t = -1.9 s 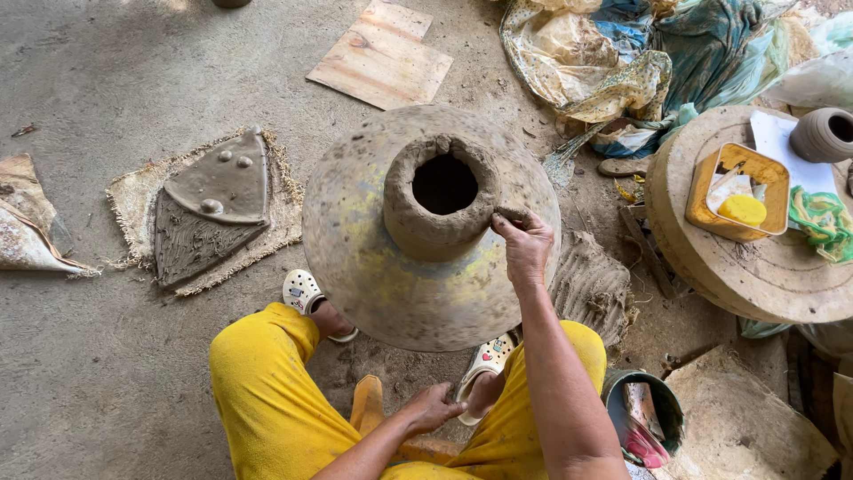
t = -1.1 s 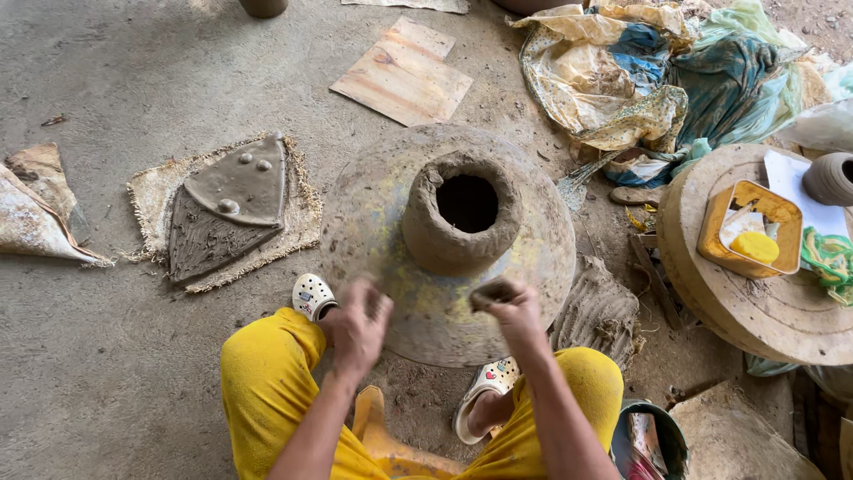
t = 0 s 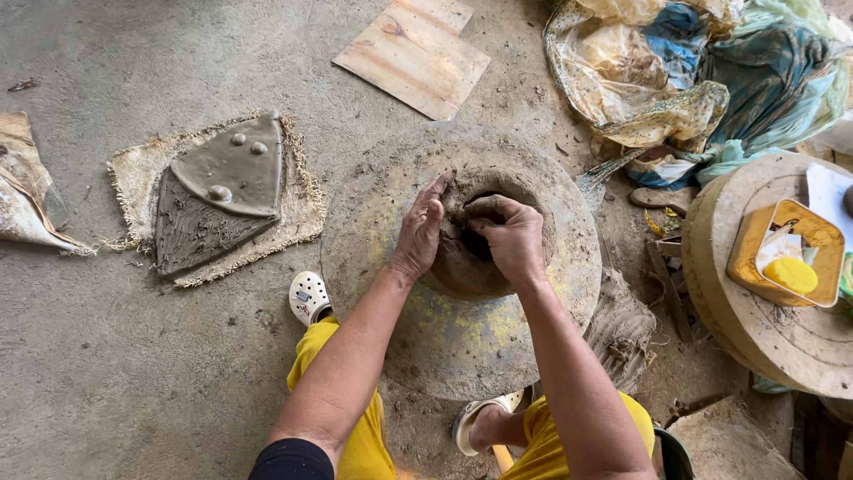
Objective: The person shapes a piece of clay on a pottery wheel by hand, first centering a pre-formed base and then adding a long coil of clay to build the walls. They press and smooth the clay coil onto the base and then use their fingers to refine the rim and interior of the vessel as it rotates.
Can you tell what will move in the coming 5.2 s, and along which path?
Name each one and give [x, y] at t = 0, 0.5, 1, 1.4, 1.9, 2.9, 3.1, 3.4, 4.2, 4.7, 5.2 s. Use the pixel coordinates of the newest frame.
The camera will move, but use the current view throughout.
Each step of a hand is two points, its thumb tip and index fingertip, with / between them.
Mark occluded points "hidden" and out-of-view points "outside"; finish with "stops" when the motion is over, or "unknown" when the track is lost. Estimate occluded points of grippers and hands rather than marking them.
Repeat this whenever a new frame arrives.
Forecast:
small clay-covered scraper: [482, 207] [472, 250] [492, 205] [474, 212] [493, 206] [485, 192] [443, 187] [466, 174] [562, 210] [568, 237] [487, 201]
left hand: [435, 202]/[445, 173] [429, 200]/[442, 170] [412, 201]/[427, 165] [431, 202]/[441, 176] [375, 188]/[393, 174] [406, 195]/[429, 178] [413, 196]/[446, 181] [415, 200]/[431, 190] [416, 198]/[427, 190] [399, 197]/[406, 178] [400, 195]/[416, 183]
right hand: [471, 221]/[467, 207] [473, 258]/[460, 253] [481, 214]/[478, 204] [457, 218]/[459, 212] [488, 217]/[484, 199] [477, 198]/[479, 192] [440, 193]/[439, 188] [461, 183]/[460, 178] [554, 213]/[550, 210] [549, 254]/[553, 249] [473, 207]/[472, 198]

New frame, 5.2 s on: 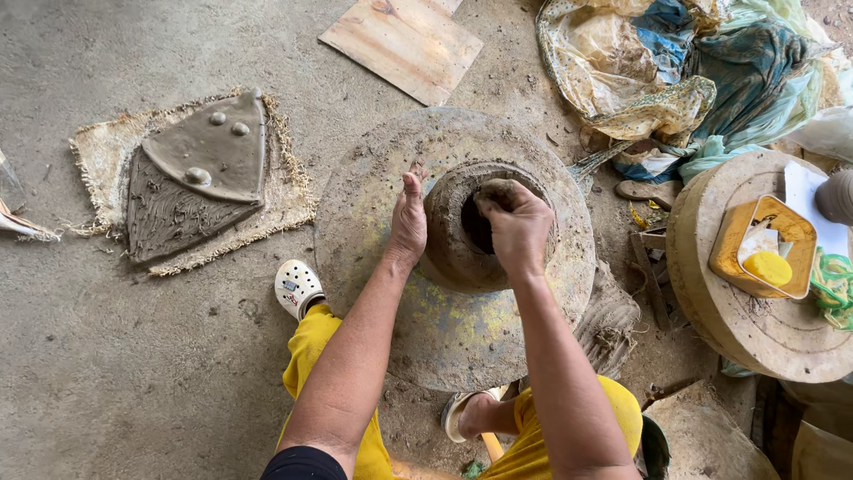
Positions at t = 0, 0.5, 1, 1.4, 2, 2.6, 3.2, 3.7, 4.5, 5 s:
round pottery wheel: [453, 308] [453, 308] [453, 308] [453, 308] [453, 308] [453, 308] [453, 308] [514, 283] [497, 295] [474, 315]
small clay-covered scraper: [494, 192] [524, 236] [569, 186] [513, 173] [548, 228] [478, 196] [682, 359] outside hidden hidden
left hand: [404, 185]/[415, 172] [414, 184]/[420, 167] [432, 193]/[431, 159] [435, 191]/[428, 160] [425, 193]/[421, 163] [428, 189]/[422, 161] [416, 199]/[390, 174] [407, 386]/[396, 327] [396, 388]/[412, 338] [420, 397]/[430, 348]
right hand: [480, 199]/[479, 188] [512, 249]/[510, 244] [559, 195]/[555, 181] [512, 175]/[513, 176] [531, 242]/[531, 234] [473, 195]/[476, 186] [661, 359]/[671, 334] outside [575, 422]/[579, 420] [588, 428]/[595, 433]

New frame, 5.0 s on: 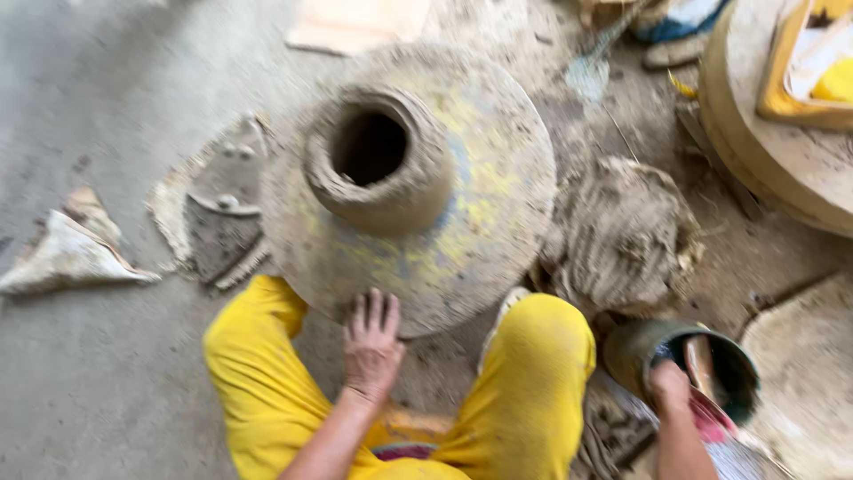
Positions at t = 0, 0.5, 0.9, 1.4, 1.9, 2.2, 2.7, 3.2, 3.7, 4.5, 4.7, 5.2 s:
round pottery wheel: [420, 253] [407, 261] [404, 253] [372, 255] [352, 248] [391, 256] [412, 254] [392, 256] [382, 257] [375, 257] [375, 256] [386, 256]
wet clay pot: [380, 160] [380, 160] [372, 157] [394, 167] [381, 161] [376, 162] [363, 157] [370, 172] [371, 173] [373, 176] [363, 172] [357, 167]
left hand: [400, 344]/[391, 296] [287, 216]/[233, 213] [306, 252]/[291, 265] [354, 304]/[356, 295] [362, 304]/[366, 289] [281, 203]/[235, 196] [279, 152]/[239, 133] [374, 97]/[371, 82] [391, 133]/[387, 41] [392, 98]/[408, 50] [393, 104]/[410, 42] [398, 89]/[412, 36]
right hand: [638, 355]/[651, 360] [610, 253]/[625, 222] [320, 182]/[304, 133] [420, 136]/[434, 71] [423, 131]/[429, 61] [411, 139]/[425, 60] [495, 190]/[531, 142] [496, 229]/[521, 186] [486, 241]/[505, 233] [454, 259]/[468, 250] [441, 271]/[454, 262] [478, 228]/[497, 191]

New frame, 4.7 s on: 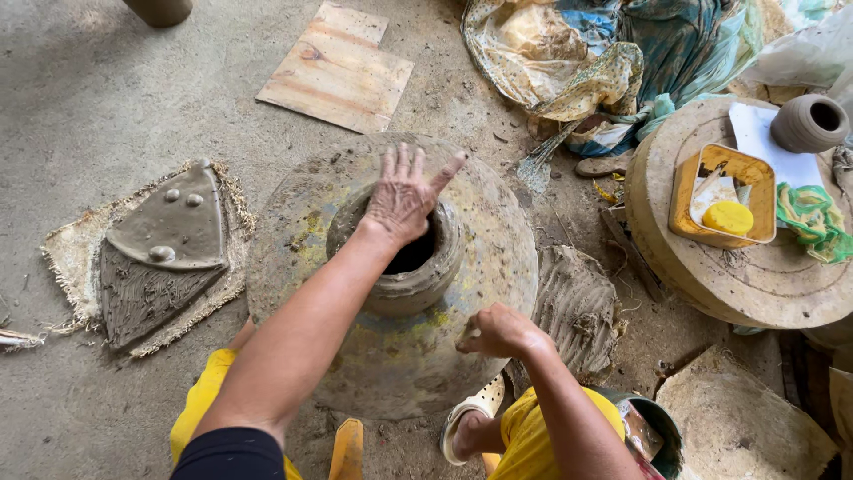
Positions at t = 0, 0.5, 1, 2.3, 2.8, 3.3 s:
left hand: [422, 192]/[460, 153] [435, 183]/[466, 150] [428, 185]/[466, 153] [415, 213]/[441, 150] [417, 214]/[446, 153] [429, 205]/[451, 135]
right hand: [458, 347]/[465, 338] [485, 305]/[501, 272] [459, 337]/[485, 333] [475, 308]/[493, 273] [469, 325]/[482, 309] [468, 331]/[475, 309]

